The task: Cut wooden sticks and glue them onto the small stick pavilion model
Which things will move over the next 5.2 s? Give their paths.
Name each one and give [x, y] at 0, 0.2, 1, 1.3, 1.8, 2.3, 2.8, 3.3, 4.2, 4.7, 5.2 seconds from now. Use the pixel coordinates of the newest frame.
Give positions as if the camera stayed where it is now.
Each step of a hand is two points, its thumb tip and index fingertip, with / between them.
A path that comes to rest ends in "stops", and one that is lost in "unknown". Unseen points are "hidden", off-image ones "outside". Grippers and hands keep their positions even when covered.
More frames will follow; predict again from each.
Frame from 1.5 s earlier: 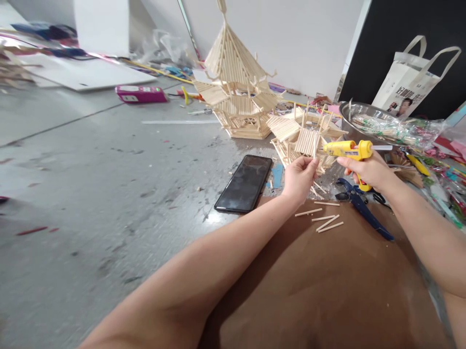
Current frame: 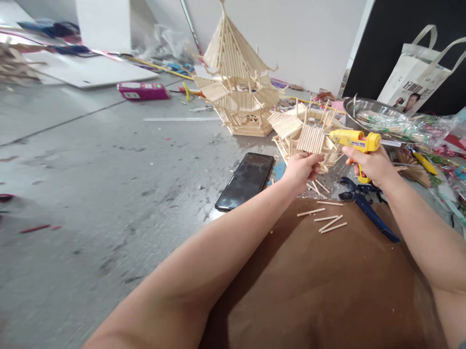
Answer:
yellow hot glue gun: hidden [358, 143] [358, 142] [357, 143] [357, 143] [359, 142] [361, 143] [394, 160] [406, 170] [410, 164] [434, 164]
left hand: [323, 156]/[319, 161] [323, 155]/[320, 161] [324, 153]/[317, 167] [323, 157]/[317, 166] [322, 157]/[316, 167] [323, 156]/[316, 167] [324, 156]/[316, 167] [326, 184]/[316, 188] [311, 209]/[309, 210] [316, 211]/[315, 217] [308, 189]/[305, 192]

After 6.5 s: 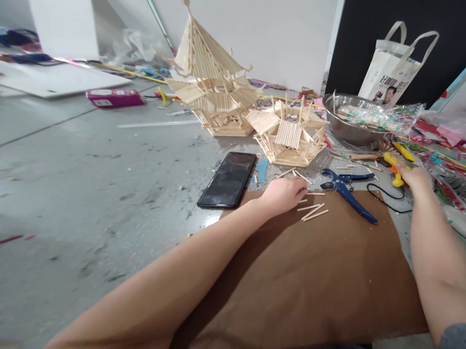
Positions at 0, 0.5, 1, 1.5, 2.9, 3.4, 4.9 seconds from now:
short wooden stick: hidden hidden hidden hidden [306, 135] [306, 137] [304, 150]
left hand: [304, 190]/[303, 194] [299, 185]/[295, 190] [297, 181]/[294, 185] [298, 182]/[294, 185] [301, 149]/[285, 158] [300, 148]/[285, 158] [304, 154]/[304, 168]
right hand: [393, 165]/[407, 170] [371, 155]/[370, 156] [354, 154]/[351, 154] unknown

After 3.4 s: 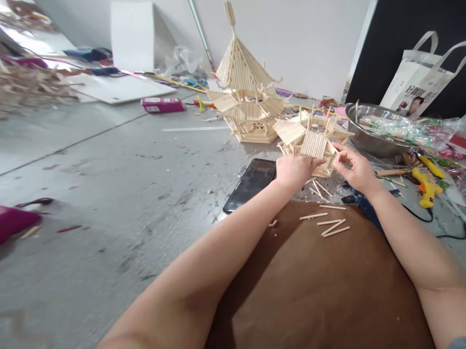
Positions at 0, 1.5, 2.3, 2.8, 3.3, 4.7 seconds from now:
short wooden stick: [332, 148] [329, 161] [324, 161] [325, 161] [330, 158] [301, 149]
left hand: [325, 158]/[308, 167] [329, 165]/[328, 179] [327, 163]/[327, 169] [328, 164]/[326, 168] [329, 167]/[328, 177] [303, 152]/[305, 161]
right hand: [335, 165]/[336, 166] [338, 175]/[340, 176] [332, 178]/[319, 157] [332, 177]/[320, 155] [333, 181]/[335, 147] [334, 184]/[321, 170]

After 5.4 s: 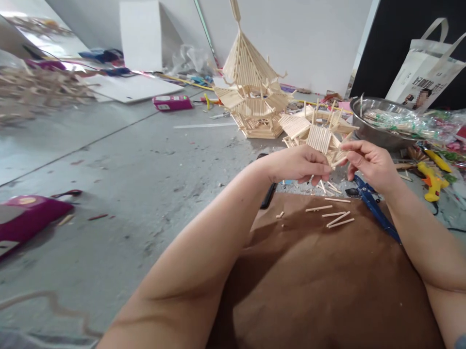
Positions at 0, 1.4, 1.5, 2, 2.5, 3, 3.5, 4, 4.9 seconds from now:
blue cutting pliers: [368, 196] [393, 169] [395, 168] [393, 166] [413, 166] [363, 188] stops
short wooden stick: [338, 163] [348, 190] [352, 193] [352, 187] [344, 183] [341, 183] [343, 185] stops
left hand: [330, 173]/[325, 184] [346, 197]/[343, 200] [350, 201]/[346, 204] [352, 197]/[348, 203] [342, 191]/[341, 195] [335, 189]/[335, 193] [336, 192]/[335, 197] stops
right hand: [345, 154]/[339, 150] [385, 188]/[391, 188] [387, 189]/[393, 193] [387, 179]/[376, 178] [383, 188]/[376, 177] [365, 201]/[362, 181] [361, 202]/[360, 183] [364, 202]/[361, 184] [362, 203]/[365, 197]

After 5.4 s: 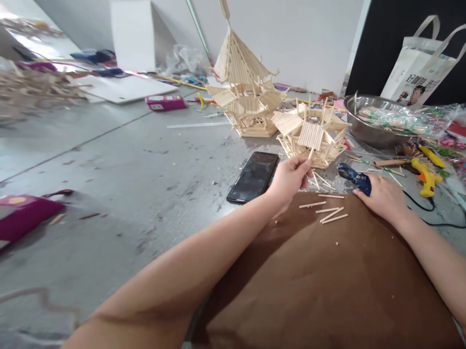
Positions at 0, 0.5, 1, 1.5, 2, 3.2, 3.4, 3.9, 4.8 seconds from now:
yellow hot glue gun: [426, 175] [426, 175] [426, 175] [426, 175] [426, 175] [425, 172] [420, 156] [414, 153] [400, 159]
blue cutting pliers: [357, 179] [354, 184] [354, 184] [351, 186] [352, 186] [354, 189] stops
short wooden stick: [310, 156] [296, 139] [299, 139] [299, 137] [299, 136] [324, 148] [326, 151] [334, 159] [336, 160]
left hand: [312, 163]/[311, 170] [298, 144]/[294, 152] [300, 141]/[298, 147] [300, 142]/[298, 147] [301, 141]/[298, 147] [317, 155]/[316, 162] [319, 160]/[320, 164] [326, 167]/[328, 171] [328, 167]/[328, 173]
right hand: [358, 189]/[368, 178] [356, 193]/[366, 182] [355, 193]/[365, 181] [351, 196]/[364, 183] [350, 196]/[363, 182] [423, 182]/[435, 184] [420, 174]/[424, 170] [404, 172]/[397, 165] [390, 175]/[388, 176]

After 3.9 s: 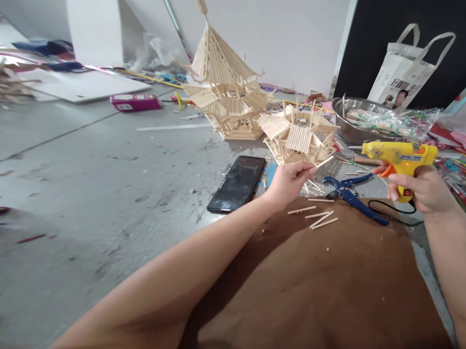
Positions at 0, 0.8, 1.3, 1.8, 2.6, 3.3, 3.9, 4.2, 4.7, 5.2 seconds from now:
yellow hot glue gun: [400, 158] [388, 165] [387, 165] [387, 165] [345, 142] [303, 119] [298, 119] [299, 118] [325, 115] hidden
short wooden stick: [323, 163] [325, 165] [326, 165] [326, 165] [268, 113] [261, 111] [261, 111] [261, 110] [274, 118] [289, 135]
left hand: [315, 171]/[317, 176] [317, 172]/[318, 178] [317, 174]/[317, 179] [317, 173]/[319, 179] [270, 126]/[272, 135] [263, 125]/[266, 135] [263, 124]/[266, 134] [263, 124]/[266, 134] [272, 131]/[274, 143] [284, 148]/[283, 163]
right hand: [392, 176]/[385, 169] [379, 179]/[376, 180] stops

